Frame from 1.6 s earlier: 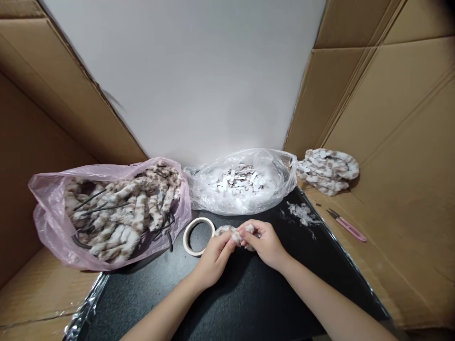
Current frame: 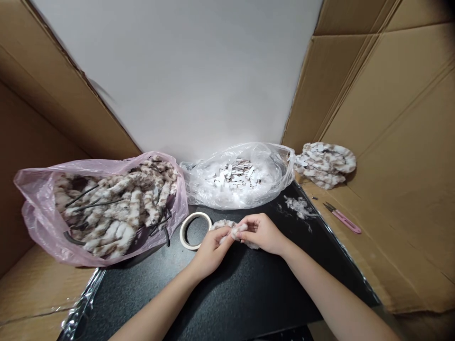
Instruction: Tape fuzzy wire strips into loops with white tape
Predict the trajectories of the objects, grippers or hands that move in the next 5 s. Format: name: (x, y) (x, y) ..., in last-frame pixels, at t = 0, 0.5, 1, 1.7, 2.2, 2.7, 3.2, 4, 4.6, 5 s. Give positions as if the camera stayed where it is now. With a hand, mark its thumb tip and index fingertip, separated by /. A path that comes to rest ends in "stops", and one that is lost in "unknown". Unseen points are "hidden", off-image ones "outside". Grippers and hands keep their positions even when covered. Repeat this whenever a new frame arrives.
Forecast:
fuzzy white and brown strip: (232, 230) (230, 227) (229, 227) (227, 223) (226, 223) (234, 228) (232, 217) (219, 223) (194, 205) (204, 213)
left hand: (238, 233)/(242, 243) (236, 231)/(234, 244) (234, 229)/(233, 242) (235, 231)/(232, 245) (232, 228)/(228, 243) (233, 230)/(231, 243) (223, 220)/(218, 235) (212, 214)/(202, 233) (179, 205)/(172, 220) (200, 209)/(194, 231)
right hand: (233, 239)/(236, 234) (233, 239)/(233, 233) (234, 234)/(234, 232) (232, 237)/(232, 238) (231, 236)/(229, 233) (235, 228)/(238, 227) (280, 185)/(282, 187) (247, 214)/(250, 204) (250, 213)/(255, 211) (247, 218)/(247, 209)

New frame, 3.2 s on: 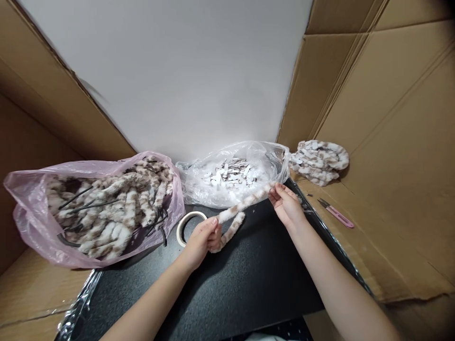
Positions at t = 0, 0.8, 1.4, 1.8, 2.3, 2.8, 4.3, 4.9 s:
fuzzy white and brown strip: (227, 215) (215, 221) (190, 204) (200, 211) (220, 223) (205, 206) (219, 252) (224, 254)
left hand: (219, 219)/(214, 233) (208, 213)/(199, 232) (175, 204)/(168, 220) (196, 208)/(191, 229) (217, 221)/(208, 236) (191, 205)/(185, 223) (220, 223)/(225, 233) (226, 223)/(232, 234)
right hand: (274, 183)/(277, 185) (243, 211)/(246, 202) (246, 211)/(251, 209) (243, 216)/(243, 207) (251, 218)/(243, 218) (272, 197)/(266, 196) (237, 189)/(233, 191) (231, 186)/(228, 186)

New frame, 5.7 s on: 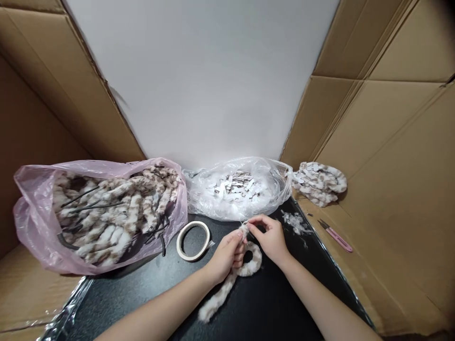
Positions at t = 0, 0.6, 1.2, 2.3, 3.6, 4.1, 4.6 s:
fuzzy white and brown strip: (240, 270) (239, 271) (239, 273) (240, 273) outside (212, 333) (235, 322)
small flat white clip: (245, 224) (242, 226) (240, 231) (239, 231) (170, 263) (203, 235) (200, 253)
left hand: (244, 231)/(244, 243) (243, 233)/(244, 243) (244, 233)/(242, 243) (244, 235)/(244, 246) (175, 260)/(169, 287) (207, 235)/(226, 231) (212, 253)/(218, 246)
right hand: (248, 225)/(247, 225) (249, 232)/(244, 228) (240, 241)/(242, 238) (249, 241)/(246, 243) (241, 303)/(231, 279) (221, 275)/(224, 261) (223, 262)/(228, 275)

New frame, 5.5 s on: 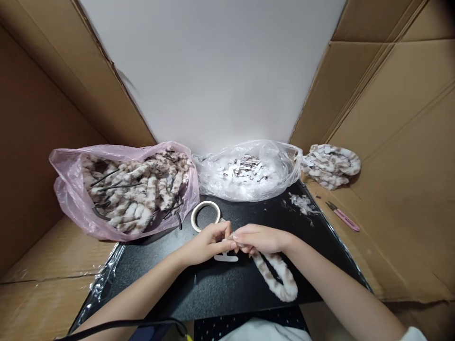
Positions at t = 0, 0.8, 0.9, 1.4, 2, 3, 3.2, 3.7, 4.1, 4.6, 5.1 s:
fuzzy white and brown strip: (282, 287) (270, 278) (264, 296) (248, 302) (254, 303) (259, 308) (260, 306) (262, 296) (252, 296) (246, 284) (238, 227)
white tape roll: (206, 216) (206, 216) (206, 216) (210, 221) (219, 218) (227, 221) (223, 222) (224, 223) (225, 219) (223, 214) (227, 195)
small flat white clip: (226, 258) (207, 278) (202, 272) (195, 268) hidden hidden hidden (214, 252) (221, 247) hidden hidden
left hand: (238, 244)/(225, 245) (220, 252)/(214, 269) (213, 249)/(209, 261) (210, 246)/(207, 254) (227, 235)/(220, 242) (234, 239)/(228, 244) (230, 239)/(227, 244) (221, 230)/(211, 248) (219, 225)/(215, 244) (219, 217)/(222, 235) (222, 225)/(227, 235)
right hand: (228, 240)/(238, 249) (230, 223)/(230, 221) (225, 223)/(226, 217) (229, 228)/(233, 231) (263, 242)/(268, 247) (241, 229)/(242, 216) (232, 229)/(235, 219) (232, 223)/(235, 226) (234, 218)/(233, 223) (223, 211)/(223, 212) unknown

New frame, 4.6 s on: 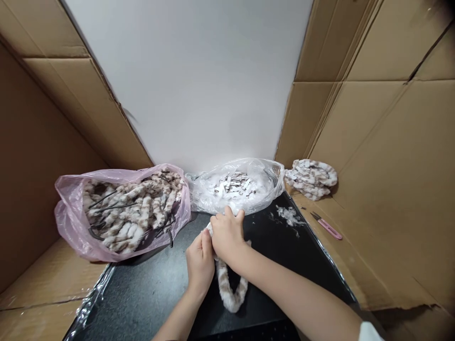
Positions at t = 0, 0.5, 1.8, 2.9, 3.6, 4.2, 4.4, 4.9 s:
fuzzy white and brown strip: (231, 298) (223, 240) (220, 243) (223, 221) stops
white tape roll: (210, 229) (212, 210) (186, 231) stops
piece of white tape: hidden hidden (278, 244) (237, 249) (240, 252) (239, 256) stops
left hand: (207, 232)/(210, 250) (207, 238)/(214, 249) (221, 207)/(211, 231) (233, 230)/(232, 244) (233, 230)/(235, 237) (234, 231)/(232, 239) (234, 231)/(232, 240) (234, 231)/(233, 243)

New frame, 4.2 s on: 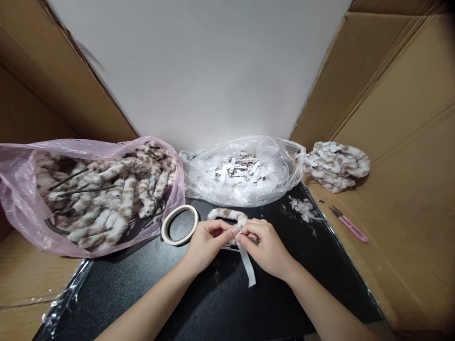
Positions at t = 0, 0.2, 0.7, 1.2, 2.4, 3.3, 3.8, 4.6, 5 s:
fuzzy white and brown strip: (227, 215) (228, 214) (230, 217) (229, 215) (227, 211) (230, 213) (256, 271) (238, 275) (235, 272)
piece of white tape: (247, 262) (248, 261) (252, 265) (245, 266) (249, 266) (242, 259) (238, 293) (231, 234) (228, 227)
left hand: (241, 230)/(237, 238) (241, 230)/(238, 239) (241, 232)/(239, 245) (239, 232)/(244, 237) (238, 228)/(233, 233) (241, 233)/(239, 237) (247, 272)/(258, 278) (229, 260)/(238, 264) (231, 243)/(232, 249)
right hand: (237, 235)/(249, 247) (237, 236)/(244, 248) (235, 236)/(259, 246) (236, 235)/(258, 244) (237, 234)/(245, 246) (237, 238)/(250, 237) (237, 250)/(240, 250) (229, 246)/(237, 224) (232, 239)/(237, 227)

